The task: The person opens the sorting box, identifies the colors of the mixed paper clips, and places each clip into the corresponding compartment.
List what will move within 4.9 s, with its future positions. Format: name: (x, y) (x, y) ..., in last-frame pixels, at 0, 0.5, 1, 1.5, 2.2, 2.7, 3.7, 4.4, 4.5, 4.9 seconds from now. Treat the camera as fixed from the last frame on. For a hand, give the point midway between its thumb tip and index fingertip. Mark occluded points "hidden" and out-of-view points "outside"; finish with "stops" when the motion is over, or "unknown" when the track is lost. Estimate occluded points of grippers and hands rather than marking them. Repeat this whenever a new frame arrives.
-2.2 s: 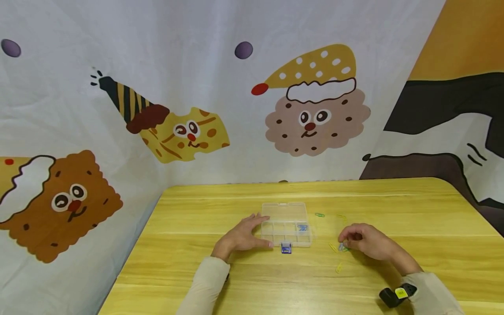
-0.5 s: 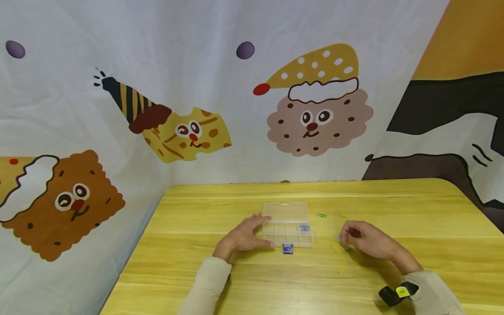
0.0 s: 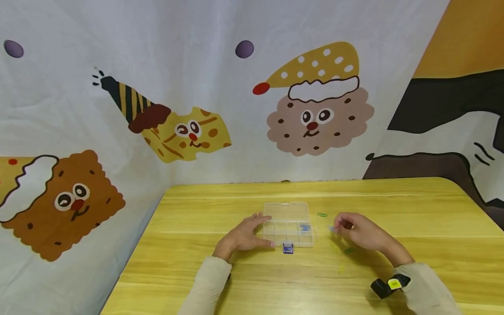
blue paper clip: (333, 229) (320, 221) (309, 217) (306, 218) (304, 221) hidden hidden hidden hidden hidden
right hand: (338, 230) (325, 224) (316, 220) (313, 220) (311, 221) (327, 225) (359, 227) (350, 222) stops

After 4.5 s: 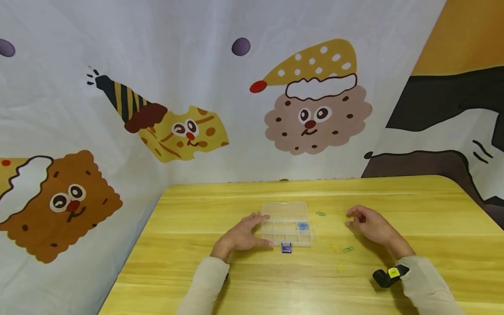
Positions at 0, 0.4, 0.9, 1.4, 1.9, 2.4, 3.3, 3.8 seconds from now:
yellow paper clip: hidden (348, 219) (350, 220) (347, 221) (345, 222) (344, 221) (336, 218) (323, 221)
right hand: (349, 221) (348, 221) (350, 221) (349, 223) (350, 223) (350, 223) (341, 220) (329, 222)

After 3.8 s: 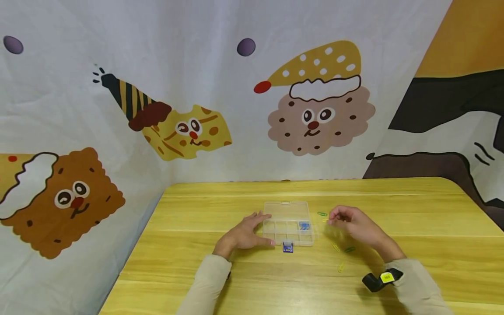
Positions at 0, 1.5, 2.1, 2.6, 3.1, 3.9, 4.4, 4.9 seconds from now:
yellow paper clip: (325, 221) (310, 229) (306, 238) stops
right hand: (331, 223) (316, 231) (315, 233) (331, 226) (343, 220) stops

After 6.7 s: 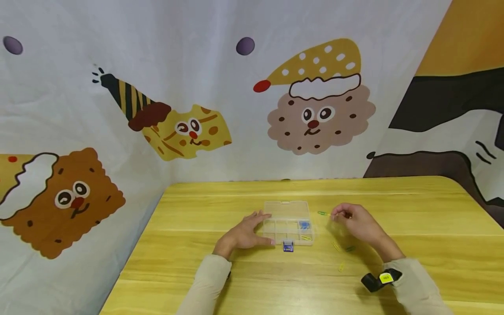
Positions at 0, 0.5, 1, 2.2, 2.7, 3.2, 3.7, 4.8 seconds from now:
yellow paper clip: (329, 214) (318, 217) (311, 224) (306, 231) (306, 236) hidden hidden hidden
right hand: (335, 217) (324, 221) (316, 226) (312, 230) (315, 229) (329, 232) (337, 238) (336, 246)

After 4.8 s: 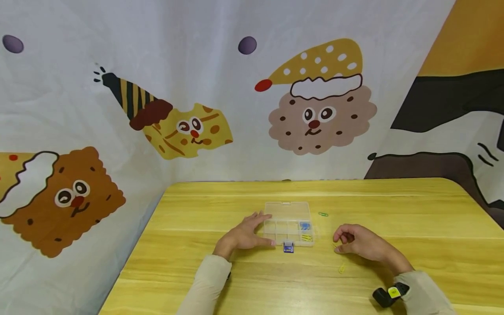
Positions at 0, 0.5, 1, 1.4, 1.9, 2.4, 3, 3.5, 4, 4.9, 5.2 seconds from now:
yellow paper clip: (336, 246) (336, 246) (336, 244) (335, 242) (334, 243) (332, 242) (332, 239) (331, 234) (325, 231) (313, 227) (308, 227)
right hand: (336, 247) (336, 247) (336, 246) (336, 245) (337, 244) (337, 243) (337, 241) (338, 235) (332, 232) (320, 229) (316, 230)

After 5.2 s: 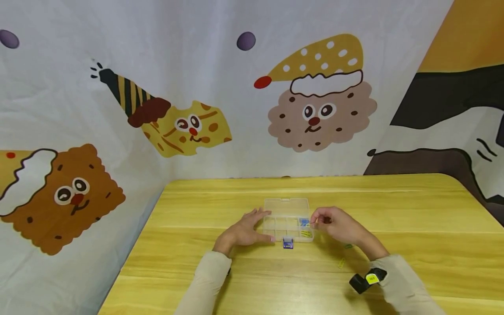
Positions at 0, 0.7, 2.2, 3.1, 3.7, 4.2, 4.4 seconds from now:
right hand: (315, 227) (312, 228) (339, 243) (346, 264) stops

